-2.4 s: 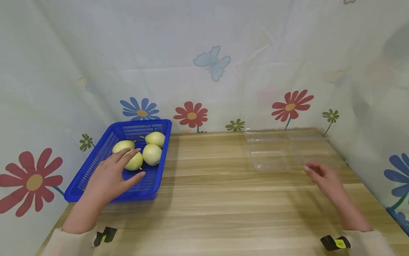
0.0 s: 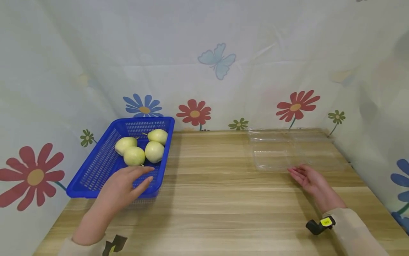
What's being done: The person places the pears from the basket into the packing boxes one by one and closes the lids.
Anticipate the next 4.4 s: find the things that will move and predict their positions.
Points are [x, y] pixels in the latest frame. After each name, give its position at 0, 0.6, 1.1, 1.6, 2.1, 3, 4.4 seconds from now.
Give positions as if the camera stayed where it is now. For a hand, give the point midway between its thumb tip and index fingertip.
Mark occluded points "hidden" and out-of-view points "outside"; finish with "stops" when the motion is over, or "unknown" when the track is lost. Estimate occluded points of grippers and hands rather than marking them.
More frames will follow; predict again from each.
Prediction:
clear plastic clamshell box: [271, 150] [268, 150] [265, 151] [261, 153] [256, 154] [244, 157] [231, 161]
right hand: [290, 165] [285, 166] [282, 168] [278, 170] [274, 172] [263, 175] [248, 179]

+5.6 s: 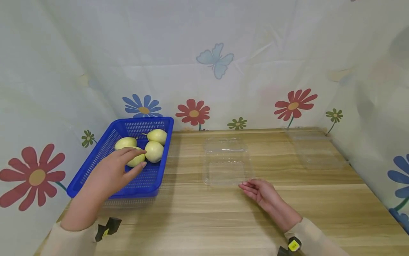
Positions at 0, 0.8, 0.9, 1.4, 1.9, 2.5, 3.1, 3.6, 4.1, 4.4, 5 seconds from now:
left hand: [144, 159] [136, 135] [137, 134] [135, 129] [129, 133] [125, 141] [123, 147] [127, 151] [127, 152] [127, 153] [130, 154]

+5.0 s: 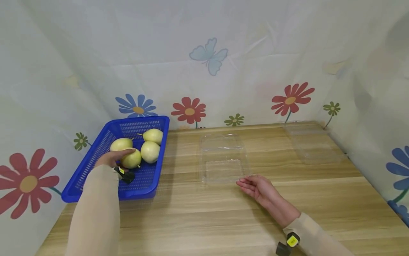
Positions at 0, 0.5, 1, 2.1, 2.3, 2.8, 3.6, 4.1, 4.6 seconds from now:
pale yellow pear: [130, 158] [130, 158] [130, 160] [129, 146] [130, 144] [129, 136] [126, 123] [130, 116] [140, 113]
left hand: [126, 155] [126, 154] [124, 156] [127, 143] [127, 140] [127, 131] [123, 116] [127, 109] [136, 107]

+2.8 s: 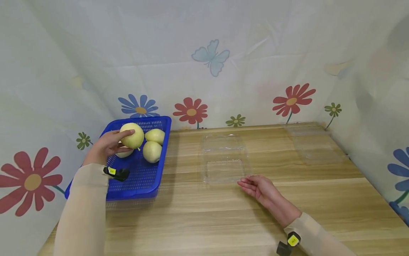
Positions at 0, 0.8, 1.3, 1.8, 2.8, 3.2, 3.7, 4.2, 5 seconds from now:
pale yellow pear: [132, 136] [129, 123] [133, 116] [143, 113] [178, 120] [187, 124] [208, 132] [220, 136] [233, 148]
left hand: [130, 131] [126, 116] [130, 109] [139, 107] [173, 115] [183, 119] [203, 126] [216, 129] [228, 142]

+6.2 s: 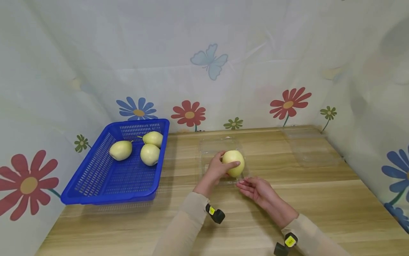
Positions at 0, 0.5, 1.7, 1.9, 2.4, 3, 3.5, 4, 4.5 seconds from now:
left hand: [228, 156] [231, 159] [227, 157] [225, 157] [223, 156] [221, 158] [224, 153] [215, 151] [200, 143]

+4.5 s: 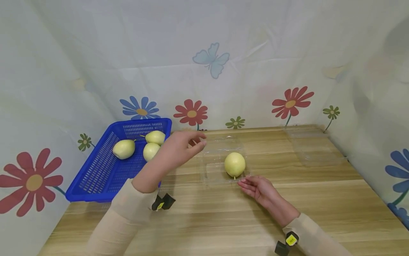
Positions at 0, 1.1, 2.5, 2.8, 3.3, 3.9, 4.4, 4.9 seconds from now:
left hand: [202, 141] [169, 119] [146, 128] [146, 131] [144, 138] [145, 144] [148, 147] [150, 149]

